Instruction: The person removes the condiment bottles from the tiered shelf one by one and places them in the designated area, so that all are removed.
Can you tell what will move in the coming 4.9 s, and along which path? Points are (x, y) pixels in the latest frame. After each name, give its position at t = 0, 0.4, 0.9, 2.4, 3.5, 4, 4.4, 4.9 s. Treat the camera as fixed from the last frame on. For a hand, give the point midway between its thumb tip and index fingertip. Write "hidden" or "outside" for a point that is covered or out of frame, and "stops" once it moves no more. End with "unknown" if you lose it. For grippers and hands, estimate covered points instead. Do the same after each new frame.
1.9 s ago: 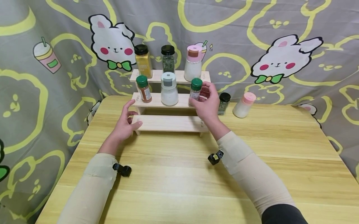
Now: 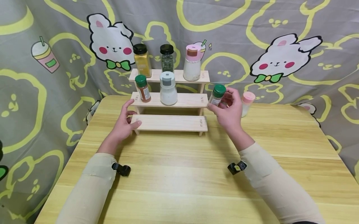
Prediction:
green-capped bottle of brownish spice: (217, 96) (223, 101) (230, 105) (252, 111) (264, 112) (265, 110) stops
right hand: (216, 97) (222, 101) (229, 105) (251, 111) (264, 112) (265, 110) (265, 108) (263, 107)

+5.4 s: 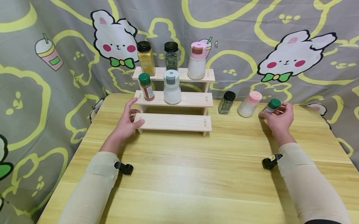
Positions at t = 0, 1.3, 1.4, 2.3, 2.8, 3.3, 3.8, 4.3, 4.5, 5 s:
right hand: (271, 107) (271, 108) (272, 109) (274, 114) (273, 117) (267, 117) (259, 116) (253, 114) (250, 112) (242, 107)

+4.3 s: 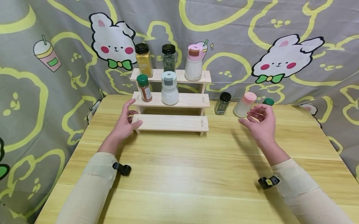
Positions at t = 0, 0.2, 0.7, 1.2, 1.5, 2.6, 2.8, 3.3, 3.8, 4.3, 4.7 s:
right hand: (248, 114) (246, 112) (237, 107) (228, 103) (222, 101) (198, 94) (194, 93) (184, 90) (175, 87) (171, 86) (169, 87)

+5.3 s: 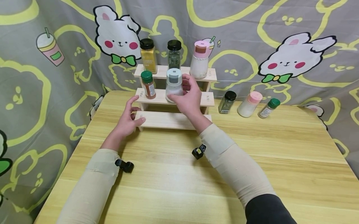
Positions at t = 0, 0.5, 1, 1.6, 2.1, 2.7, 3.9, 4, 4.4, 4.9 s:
white shaker with pale blue cap: (174, 86) (175, 86) (180, 86) (189, 90) (200, 94) (215, 96) (233, 107) (234, 108) (234, 111) (233, 114)
right hand: (174, 84) (175, 84) (180, 85) (189, 89) (202, 93) (217, 95) (235, 106) (235, 107) (235, 111) (235, 113)

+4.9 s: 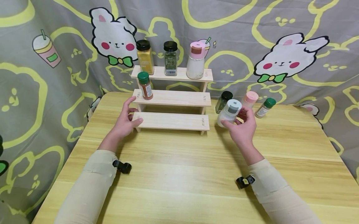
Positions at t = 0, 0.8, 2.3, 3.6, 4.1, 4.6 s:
white shaker with pale blue cap: (229, 113) (227, 117) (226, 119) stops
right hand: (231, 113) (230, 116) (229, 119) (231, 99) (221, 95) (206, 94)

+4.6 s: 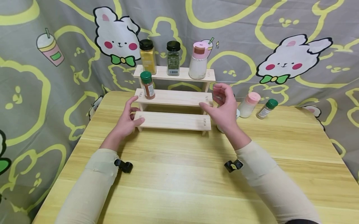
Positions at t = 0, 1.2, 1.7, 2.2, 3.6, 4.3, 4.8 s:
right hand: (209, 94) (178, 91) (168, 89) (159, 85) (146, 81) stops

